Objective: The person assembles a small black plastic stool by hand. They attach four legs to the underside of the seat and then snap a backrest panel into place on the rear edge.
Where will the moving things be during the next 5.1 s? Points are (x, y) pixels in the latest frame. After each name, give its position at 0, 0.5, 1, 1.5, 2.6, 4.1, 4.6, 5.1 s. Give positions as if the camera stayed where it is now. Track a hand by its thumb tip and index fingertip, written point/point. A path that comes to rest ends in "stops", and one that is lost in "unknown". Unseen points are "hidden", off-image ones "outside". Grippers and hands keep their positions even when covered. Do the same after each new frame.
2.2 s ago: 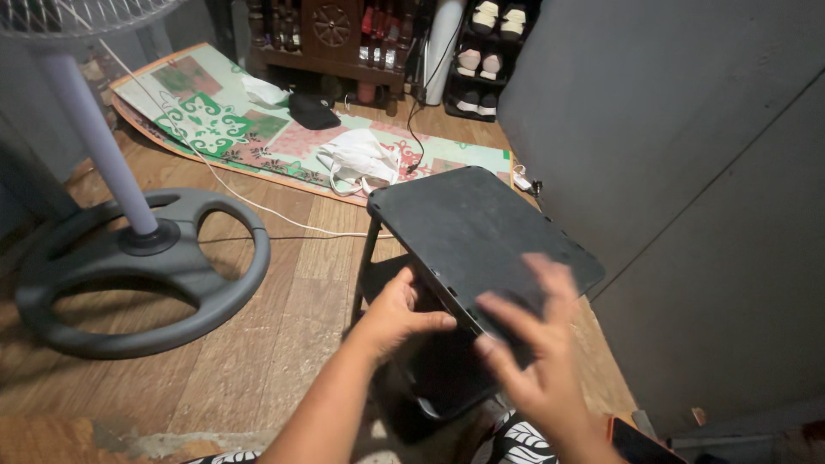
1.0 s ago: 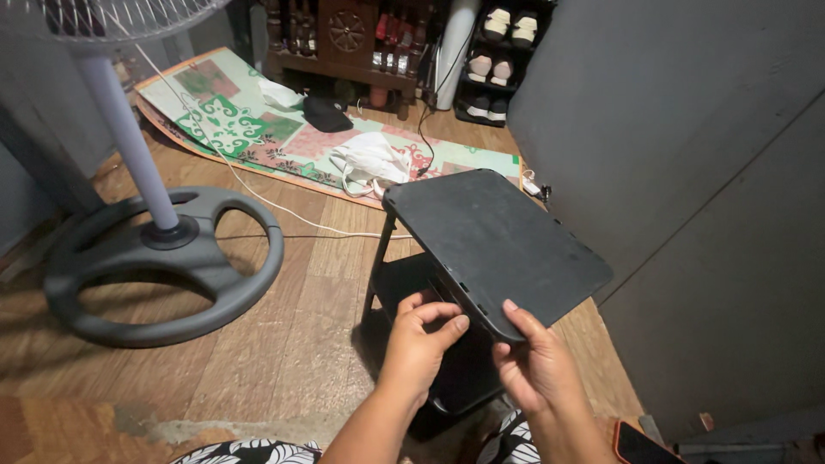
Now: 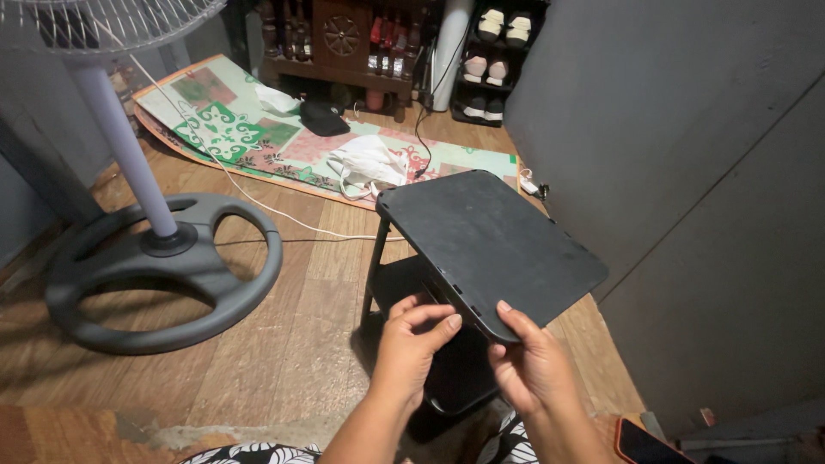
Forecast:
right hand: (507, 306)/(507, 309) (505, 306)/(506, 308) (504, 305)/(505, 305) (502, 311)/(496, 312) (503, 312)/(487, 315) (500, 308)/(489, 312) (507, 308)/(497, 315) (509, 308)/(498, 313)

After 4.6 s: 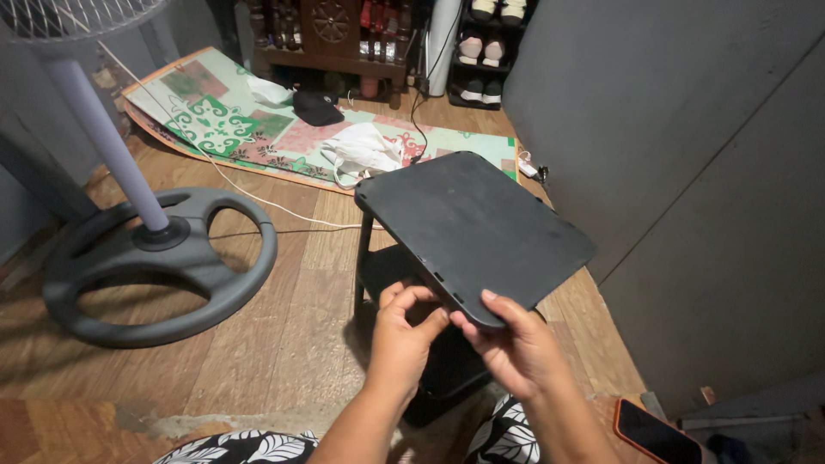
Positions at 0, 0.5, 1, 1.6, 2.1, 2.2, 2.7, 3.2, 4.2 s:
black plastic square panel: (473, 233) (473, 233) (475, 233) (472, 232) (473, 231) (473, 229) (466, 233) (412, 208) (407, 235)
black plastic tiered stool frame: (441, 352) (439, 350) (439, 350) (439, 350) (447, 350) (450, 348) (450, 347) (400, 319) (419, 358)
left hand: (448, 311)/(440, 302) (446, 310)/(439, 301) (446, 309)/(440, 299) (445, 309)/(438, 299) (452, 285)/(424, 293) (457, 280)/(422, 289) (442, 282)/(409, 242) (330, 205)/(338, 195) (418, 310)/(455, 252)
right hand: (492, 293)/(483, 300) (494, 292)/(483, 298) (493, 293)/(481, 301) (488, 290)/(478, 297) (491, 296)/(478, 305) (513, 293)/(497, 310) (572, 234)/(540, 226) (526, 250)/(489, 235) (488, 294)/(464, 276)

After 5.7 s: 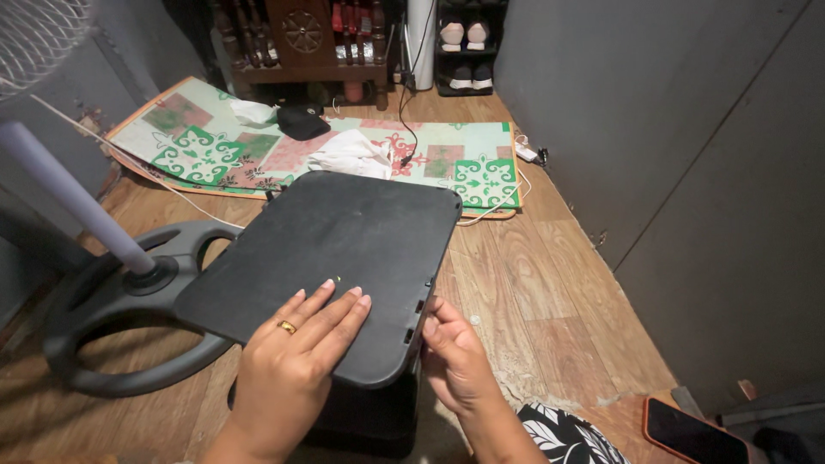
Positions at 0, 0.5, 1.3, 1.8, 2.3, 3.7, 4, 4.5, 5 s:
black plastic tiered stool frame: (361, 407) (363, 407) (366, 406) (364, 407) (364, 408) (364, 405) (366, 407) (368, 409) (382, 410)
left hand: (332, 335)/(362, 297) (327, 337)/(360, 296) (331, 333)/(365, 295) (338, 335)/(365, 294) (327, 332)/(355, 290) (336, 338)/(363, 300) (334, 341)/(365, 303) (338, 343)/(367, 305) (359, 363)/(389, 308)
right hand: (425, 321)/(413, 303) (425, 322)/(419, 304) (429, 318)/(425, 302) (435, 315)/(431, 313) (431, 301)/(421, 297) (427, 306)/(418, 284) (430, 305)/(417, 295) (430, 308)/(414, 296) (424, 313)/(412, 300)

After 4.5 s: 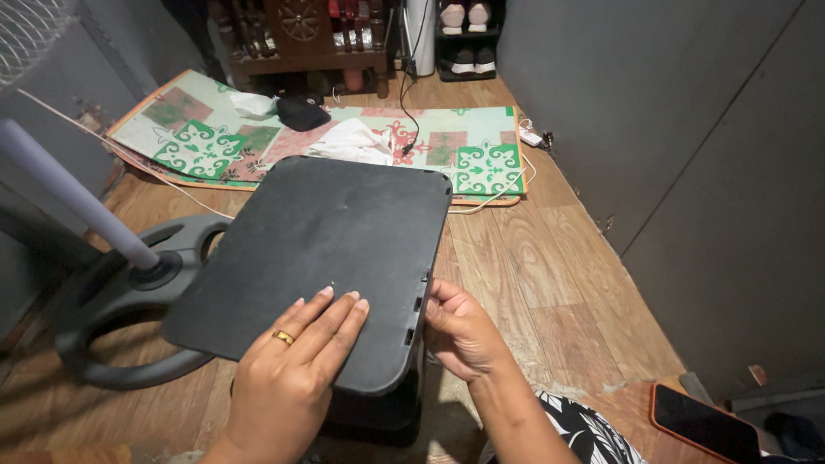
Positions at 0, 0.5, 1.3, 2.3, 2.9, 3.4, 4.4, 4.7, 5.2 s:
black plastic tiered stool frame: (365, 407) (379, 408) (377, 408) (382, 400) stops
left hand: (329, 341)/(359, 301) (353, 361)/(382, 305) (354, 360)/(391, 307) (364, 353)/(401, 298) (356, 360)/(397, 307) (372, 353)/(405, 302) (374, 350)/(400, 302) stops
right hand: (427, 302)/(412, 290) (421, 308)/(410, 294) (417, 308)/(396, 292) (421, 311)/(402, 292) (416, 335)/(396, 291) (414, 339)/(398, 290) stops

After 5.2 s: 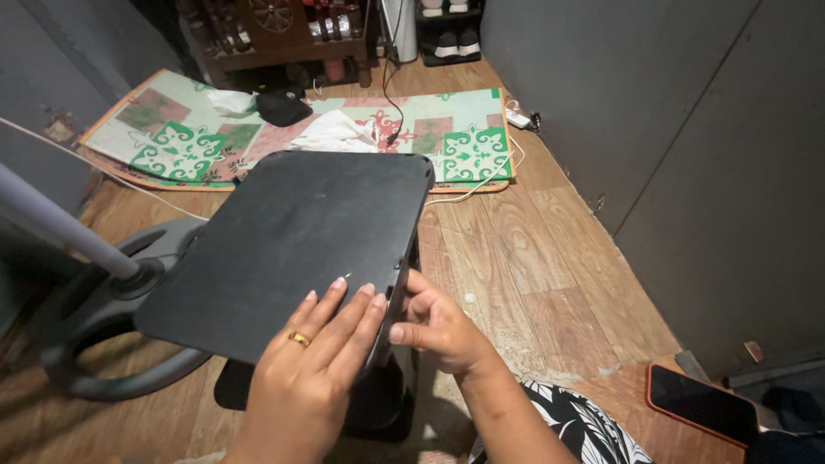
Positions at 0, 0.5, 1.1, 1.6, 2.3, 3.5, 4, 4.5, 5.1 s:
black plastic square panel: (300, 255) (288, 237) (306, 252) (302, 255) (304, 257) (304, 260) (303, 262) (290, 258) (190, 188)
black plastic tiered stool frame: (363, 393) (356, 378) (369, 387) (367, 390) (368, 393) (370, 398) (369, 400) (365, 386) (319, 387)
left hand: (351, 350)/(374, 300) (316, 338)/(351, 290) (358, 347)/(377, 299) (347, 347)/(378, 301) (343, 345)/(374, 304) (335, 348)/(377, 304) (330, 359)/(377, 304) (306, 342)/(350, 295) (99, 316)/(27, 261)
right hand: (394, 337)/(377, 276) (395, 334)/(383, 296) (401, 305)/(385, 280) (399, 305)/(384, 284) (403, 298)/(384, 283) (400, 303)/(389, 293) (397, 307)/(387, 297) (400, 307)/(395, 304) (402, 297)/(387, 280)

